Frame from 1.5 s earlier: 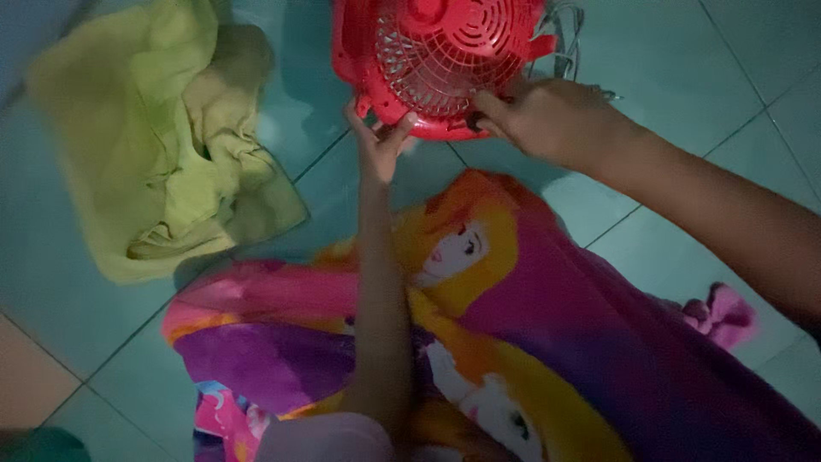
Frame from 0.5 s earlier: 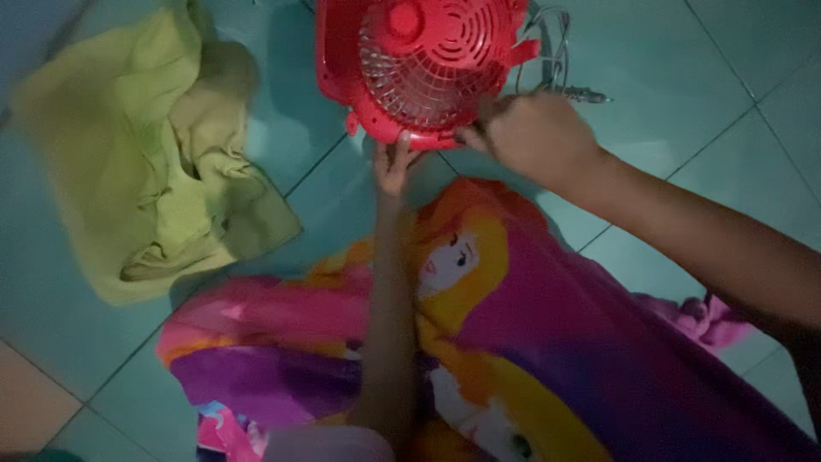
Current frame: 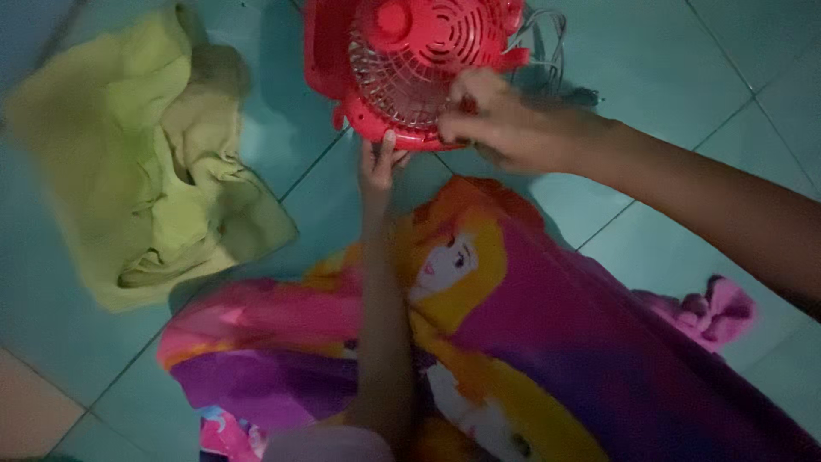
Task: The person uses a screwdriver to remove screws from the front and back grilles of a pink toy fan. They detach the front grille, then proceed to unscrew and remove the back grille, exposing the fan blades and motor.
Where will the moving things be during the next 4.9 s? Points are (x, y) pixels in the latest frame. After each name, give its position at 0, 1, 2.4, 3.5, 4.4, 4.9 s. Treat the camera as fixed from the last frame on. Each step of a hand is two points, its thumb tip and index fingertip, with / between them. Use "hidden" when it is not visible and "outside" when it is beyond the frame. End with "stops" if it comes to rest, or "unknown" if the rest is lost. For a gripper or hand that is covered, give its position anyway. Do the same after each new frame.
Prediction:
black and yellow screwdriver: (459, 122) (453, 136) (451, 124) (440, 128) (431, 134) (435, 147)
left hand: (387, 134)/(391, 122) (384, 133)/(380, 117) (396, 129)/(393, 112) (398, 129)/(392, 108) (443, 151)/(433, 121) (457, 136)/(430, 106)
right hand: (477, 146)/(444, 132) (462, 153)/(468, 102) (449, 143)/(464, 107) (469, 130)/(428, 143) (438, 153)/(445, 128) (447, 168)/(438, 117)

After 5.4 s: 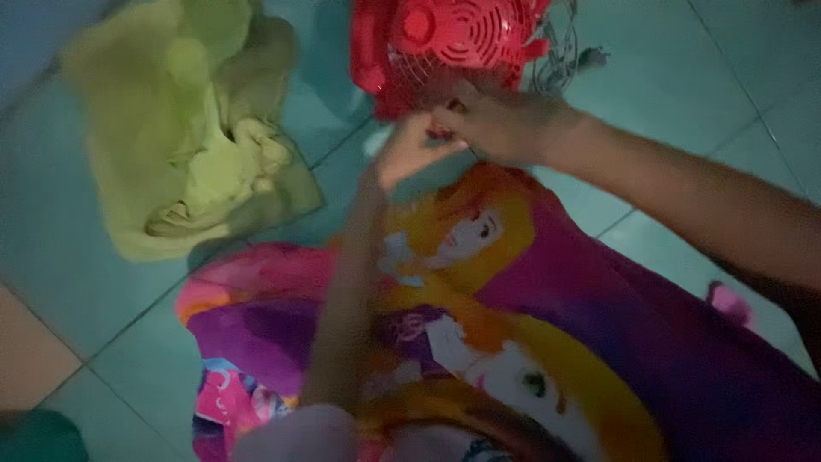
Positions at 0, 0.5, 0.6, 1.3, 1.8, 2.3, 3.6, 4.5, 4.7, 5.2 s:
black and yellow screwdriver: (452, 118) (456, 133) (459, 133) (466, 130) (467, 121) (473, 114) (477, 103) (522, 115) (564, 130) (532, 119)
left hand: (459, 138)/(458, 112) (473, 134)/(453, 106) (473, 135)/(449, 102) (464, 134)/(455, 127) (477, 130)/(462, 121) (463, 115)/(452, 119) (494, 62)/(447, 3) (496, 66)/(438, 12) stops
right hand: (472, 131)/(432, 111) (486, 120)/(491, 110) (484, 125)/(485, 116) (465, 150)/(460, 123) (483, 127)/(467, 99) (472, 132)/(482, 107) (483, 108)/(511, 94) (517, 131)/(540, 100) (564, 133)/(579, 117) (531, 127)/(549, 107)

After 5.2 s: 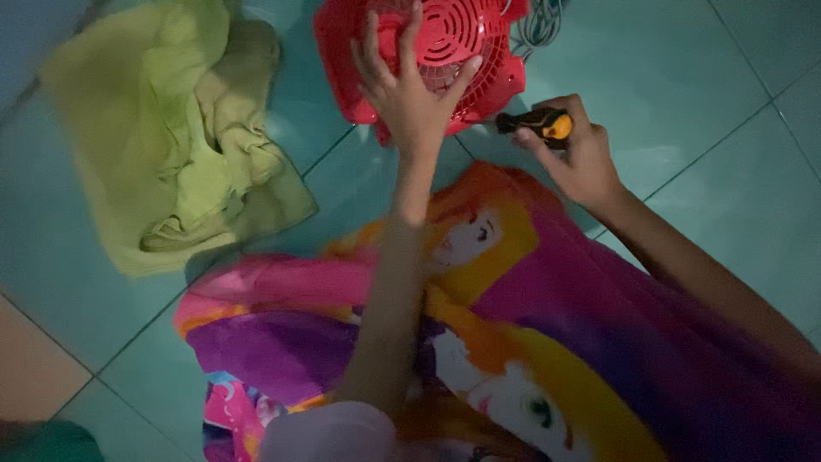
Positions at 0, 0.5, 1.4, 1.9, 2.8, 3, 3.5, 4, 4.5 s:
pink toy fan: (421, 49) (416, 52) (442, 27) (445, 17) (432, 6) (437, 0) (457, 6) stops
black and yellow screwdriver: (523, 123) (487, 120) hidden hidden hidden hidden hidden hidden (346, 95)
left hand: (480, 64)/(416, 15) (477, 64)/(411, 15) (412, 44)/outside (479, 125)/(467, 123) (419, 111)/(374, 68) (413, 108)/(367, 50) (431, 117)/(363, 34) (432, 126)/(360, 41) (419, 116)/(388, 67)
right hand: (523, 133)/(541, 110) (484, 134)/(501, 109) (422, 121)/(419, 70) (451, 128)/(426, 91) (411, 119)/(391, 105) (387, 124)/(349, 92) (385, 72)/(383, 54) (388, 97)/(332, 26) (352, 117)/(335, 57)

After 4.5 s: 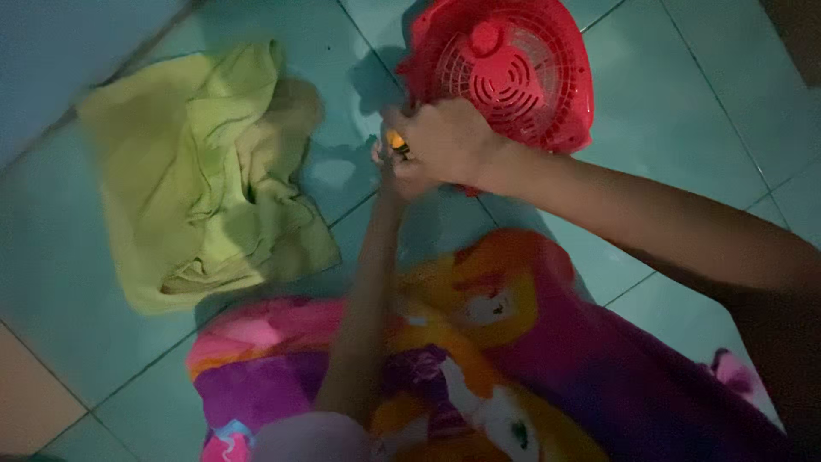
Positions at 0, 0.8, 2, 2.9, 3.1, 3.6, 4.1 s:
pink toy fan: (500, 82) (511, 99) (512, 106) (512, 102) (511, 103) (514, 103) (506, 105)
black and yellow screwdriver: (400, 146) (684, 162) (665, 135) (638, 112) (628, 115) (615, 121) (606, 123)
left hand: (456, 168)/(431, 124) (455, 91)/(427, 46) (568, 160)/(575, 102) (570, 170)/(581, 99) (565, 169)/(577, 102) (569, 158)/(580, 99) (567, 164)/(573, 103)
right hand: (403, 166)/(394, 114) (707, 161)/(720, 156) (680, 127)/(698, 128) (608, 111)/(640, 99) (618, 130)/(649, 100) (645, 134)/(657, 113) (642, 136)/(618, 122)

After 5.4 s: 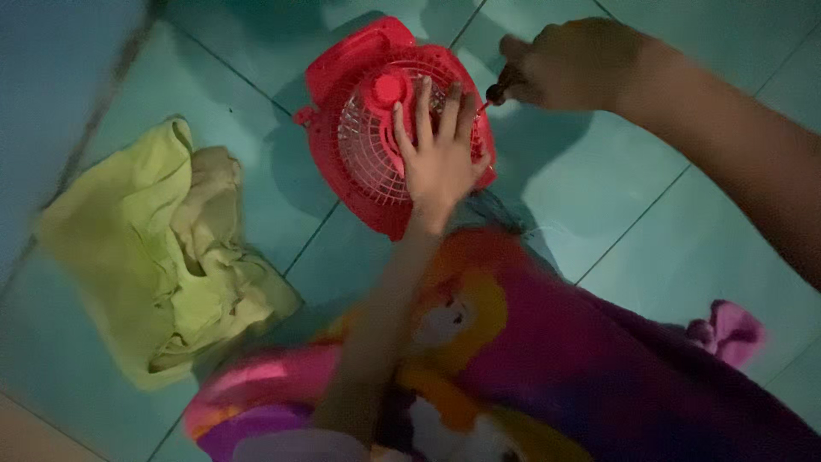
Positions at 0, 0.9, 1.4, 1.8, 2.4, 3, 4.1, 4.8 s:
black and yellow screwdriver: (504, 87) (495, 91) (497, 94) (498, 91) (493, 106) (498, 100) (501, 106) (498, 111)
left hand: (483, 144)/(466, 92) (480, 142)/(465, 91) (478, 133)/(462, 91) (481, 135)/(464, 92) (479, 149)/(464, 106) (481, 145)/(461, 97) (475, 148)/(457, 105) (475, 147)/(457, 106)
right hand: (509, 95)/(526, 61) (482, 90)/(535, 85) (509, 102)/(494, 76) (501, 95)/(525, 84) (545, 111)/(484, 109) (490, 97)/(540, 103) (490, 109)/(527, 107) (493, 122)/(532, 96)

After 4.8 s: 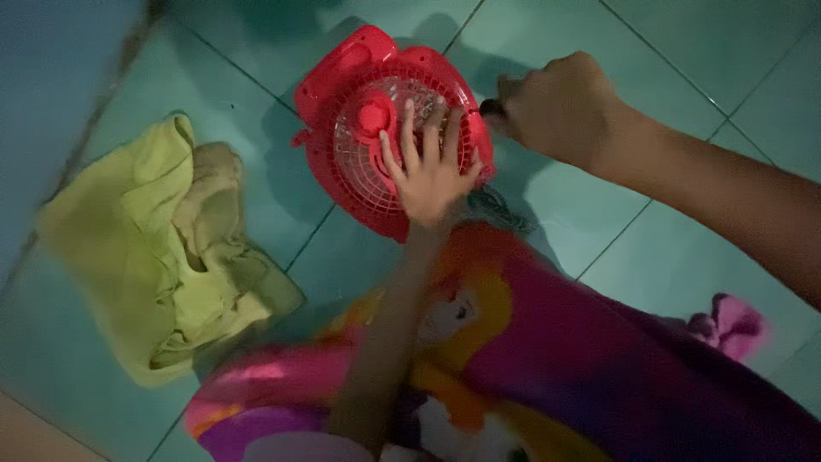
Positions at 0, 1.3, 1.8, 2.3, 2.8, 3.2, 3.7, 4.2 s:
pink toy fan: (395, 133) (389, 124) (399, 123) (393, 117) (396, 117) (398, 104) (380, 123) (386, 125)
black and yellow screwdriver: (495, 109) (609, 95) (437, 198) (396, 188) (371, 184) (414, 177) (451, 190) (474, 153)
left hand: (471, 145)/(454, 104) (404, 164)/(381, 129) (383, 201)/(374, 182) (381, 196)/(368, 174) (389, 197)/(377, 185) (411, 198)/(399, 185) (435, 171)/(424, 113) (465, 133)/(423, 99)
right hand: (490, 121)/(529, 94) (636, 100)/(654, 89) (450, 205)/(461, 180) (395, 199)/(410, 166) (369, 192)/(374, 161) (398, 193)/(393, 165) (460, 213)/(455, 176) (480, 167)/(468, 146)

